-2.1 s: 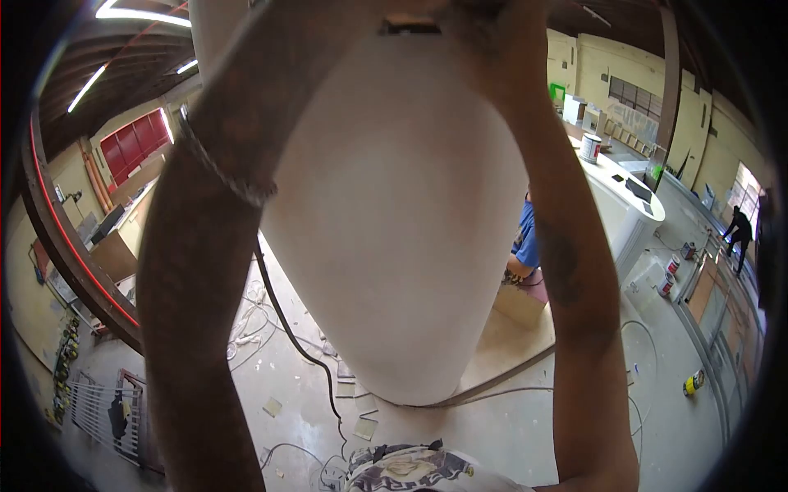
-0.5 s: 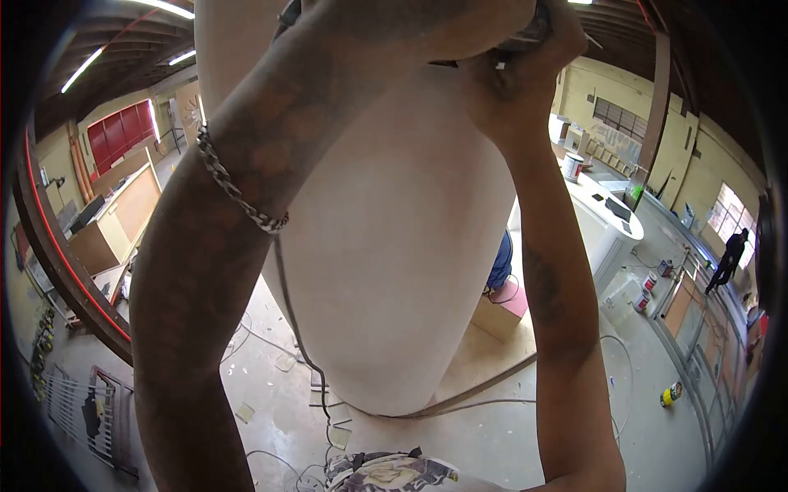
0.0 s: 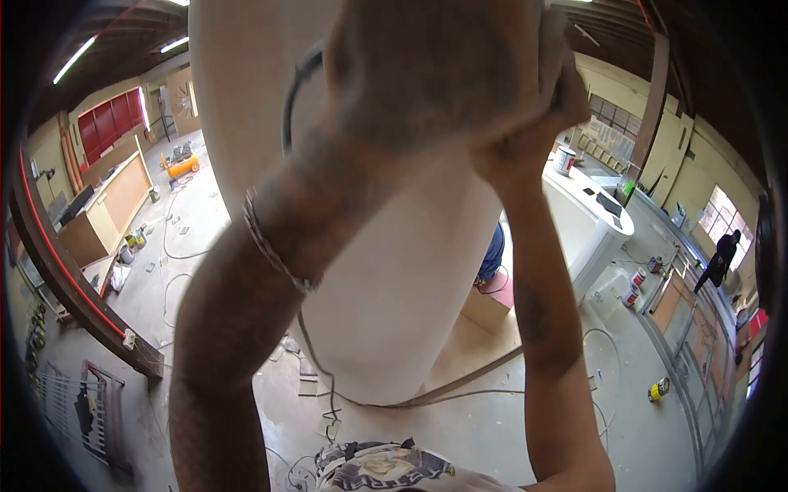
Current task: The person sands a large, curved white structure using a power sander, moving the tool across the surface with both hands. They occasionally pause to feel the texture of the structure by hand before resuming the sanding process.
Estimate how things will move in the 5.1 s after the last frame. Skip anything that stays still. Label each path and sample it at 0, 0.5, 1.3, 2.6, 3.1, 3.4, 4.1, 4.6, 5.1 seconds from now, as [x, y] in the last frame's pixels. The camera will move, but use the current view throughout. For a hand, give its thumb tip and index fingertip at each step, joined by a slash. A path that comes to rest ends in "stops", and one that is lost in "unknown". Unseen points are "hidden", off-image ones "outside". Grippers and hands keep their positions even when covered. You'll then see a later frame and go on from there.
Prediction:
orange and grey corded power sander: [467, 126] [426, 207] hidden [239, 243] [207, 200] [201, 188] [196, 196] [189, 192] [200, 187]
left hand: [551, 28]/[510, 14] [470, 273]/[467, 236] [286, 354]/[288, 343] [252, 293]/[223, 239] [171, 201]/[173, 192] [168, 184]/[175, 181] [191, 203]/[180, 187] [191, 206]/[177, 183] [192, 191]/[185, 174]
right hand: [458, 95]/[527, 54] [413, 240]/[467, 206] unknown

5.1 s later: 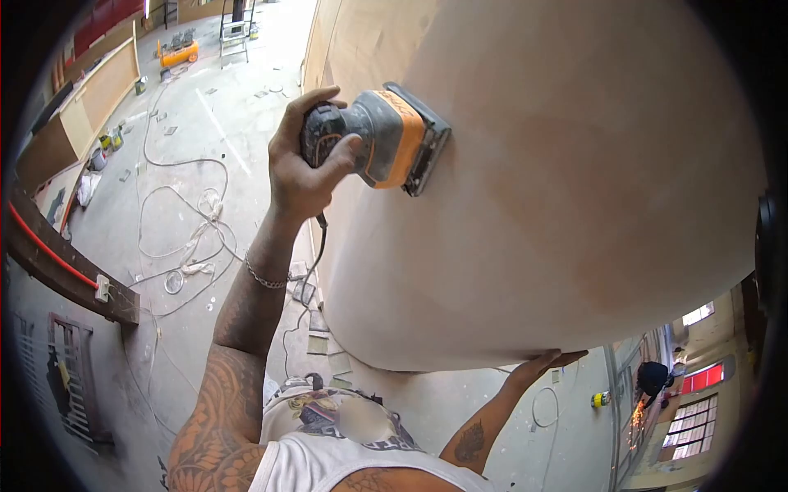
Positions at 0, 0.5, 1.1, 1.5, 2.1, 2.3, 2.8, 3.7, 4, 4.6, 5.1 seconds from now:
orange and grey corded power sander: [379, 139] [453, 251] [445, 231] [381, 155] [362, 127] [367, 141] [387, 172] [384, 170] [367, 130] [381, 163] [390, 173]
left hand: [353, 140]/[333, 91] [450, 294]/[441, 241] [443, 273]/[434, 207] [362, 166]/[339, 106] [339, 129]/[325, 81] [347, 147]/[328, 96] [366, 192]/[347, 131] [366, 192]/[345, 130] [346, 133]/[329, 83] [365, 182]/[347, 123] [372, 191]/[348, 130]

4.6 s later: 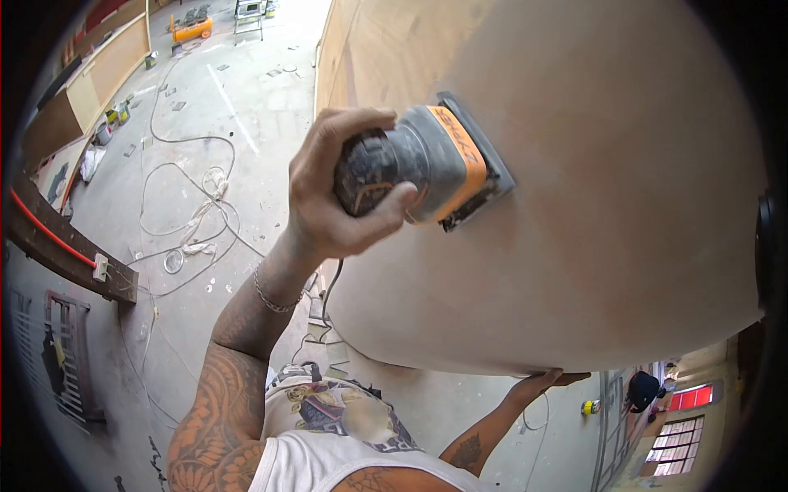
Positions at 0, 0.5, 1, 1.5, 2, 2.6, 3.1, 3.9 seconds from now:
orange and grey corded power sander: [422, 165] [431, 177] [516, 317] [477, 272] [398, 176] [396, 181] [448, 269] [442, 185]
left hand: [400, 184]/[386, 114] [408, 195]/[388, 122] [510, 373]/[523, 347] [462, 317]/[453, 258] [378, 179]/[349, 127] [376, 195]/[353, 141] [442, 315]/[434, 275] [425, 209]/[404, 130]

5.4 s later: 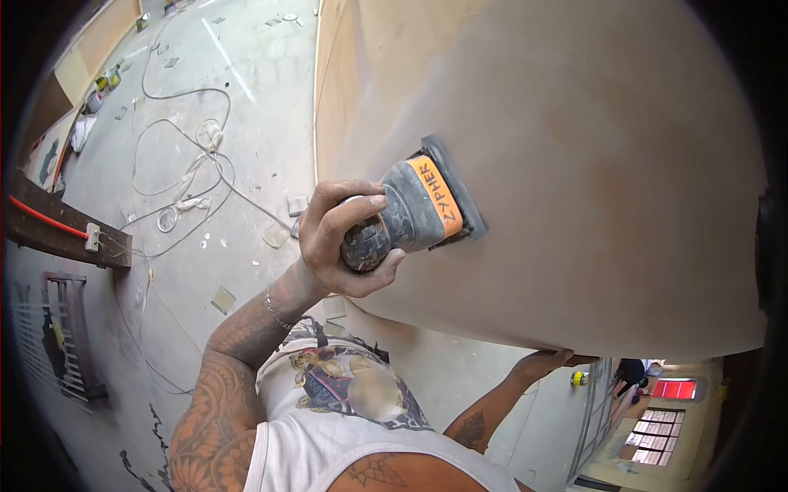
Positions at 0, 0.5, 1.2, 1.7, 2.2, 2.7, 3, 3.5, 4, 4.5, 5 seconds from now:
orange and grey corded power sander: [412, 209] [513, 151] [425, 190] [393, 209] [413, 192] [506, 137] [448, 169] [450, 132] [451, 113] [393, 169] [441, 138]
left hand: [392, 244]/[382, 197] [495, 181]/[483, 44] [399, 223]/[387, 161] [372, 238]/[358, 194] [390, 230]/[379, 169] [476, 174]/[459, 48] [410, 197]/[402, 122] [413, 156]/[401, 73] [411, 133]/[402, 48] [368, 195]/[356, 144] [406, 173]/[400, 93]
right hand: [577, 356]/[595, 352] [577, 356]/[594, 349] [575, 353]/[595, 351] [576, 352]/[591, 351] [575, 355]/[590, 349] [578, 354]/[598, 352] [578, 355]/[595, 355] [581, 354]/[595, 356] [579, 355]/[595, 355] [571, 357]/[581, 342] [575, 355]/[586, 342]

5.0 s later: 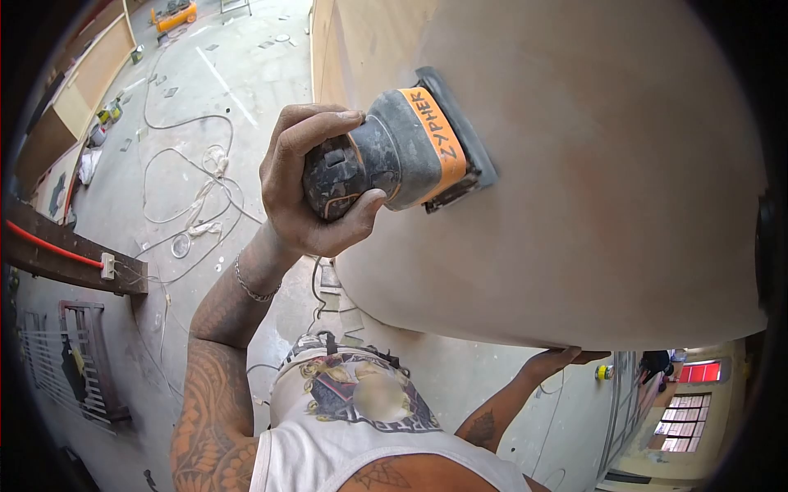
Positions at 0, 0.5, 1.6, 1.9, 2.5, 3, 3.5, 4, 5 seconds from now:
orange and grey corded power sander: [398, 150] [391, 160] [359, 212] [360, 207] [375, 195] [384, 177] [384, 163] [385, 149] [392, 156]
left hand: [372, 187]/[350, 114] [368, 191]/[346, 125] [346, 239]/[330, 203] [347, 237]/[330, 199] [357, 230]/[340, 178] [364, 216]/[344, 154] [362, 193]/[343, 130] [364, 180]/[343, 112] [370, 192]/[357, 119]

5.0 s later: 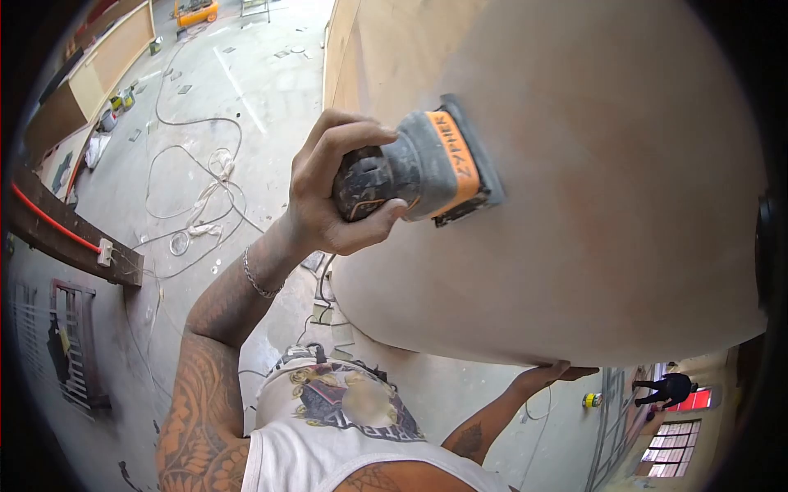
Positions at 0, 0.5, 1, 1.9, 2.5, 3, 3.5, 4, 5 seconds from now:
orange and grey corded power sander: [416, 167] [411, 167] [384, 204] [401, 135] [360, 220] [369, 211] [392, 178] [362, 235] [358, 247]
left hand: [392, 198]/[390, 131] [388, 196]/[384, 132] [365, 229]/[354, 182] [381, 146]/[371, 91] [346, 238]/[335, 206] [355, 235]/[343, 196] [381, 203]/[369, 146] [351, 259]/[340, 229] [347, 275]/[338, 246]

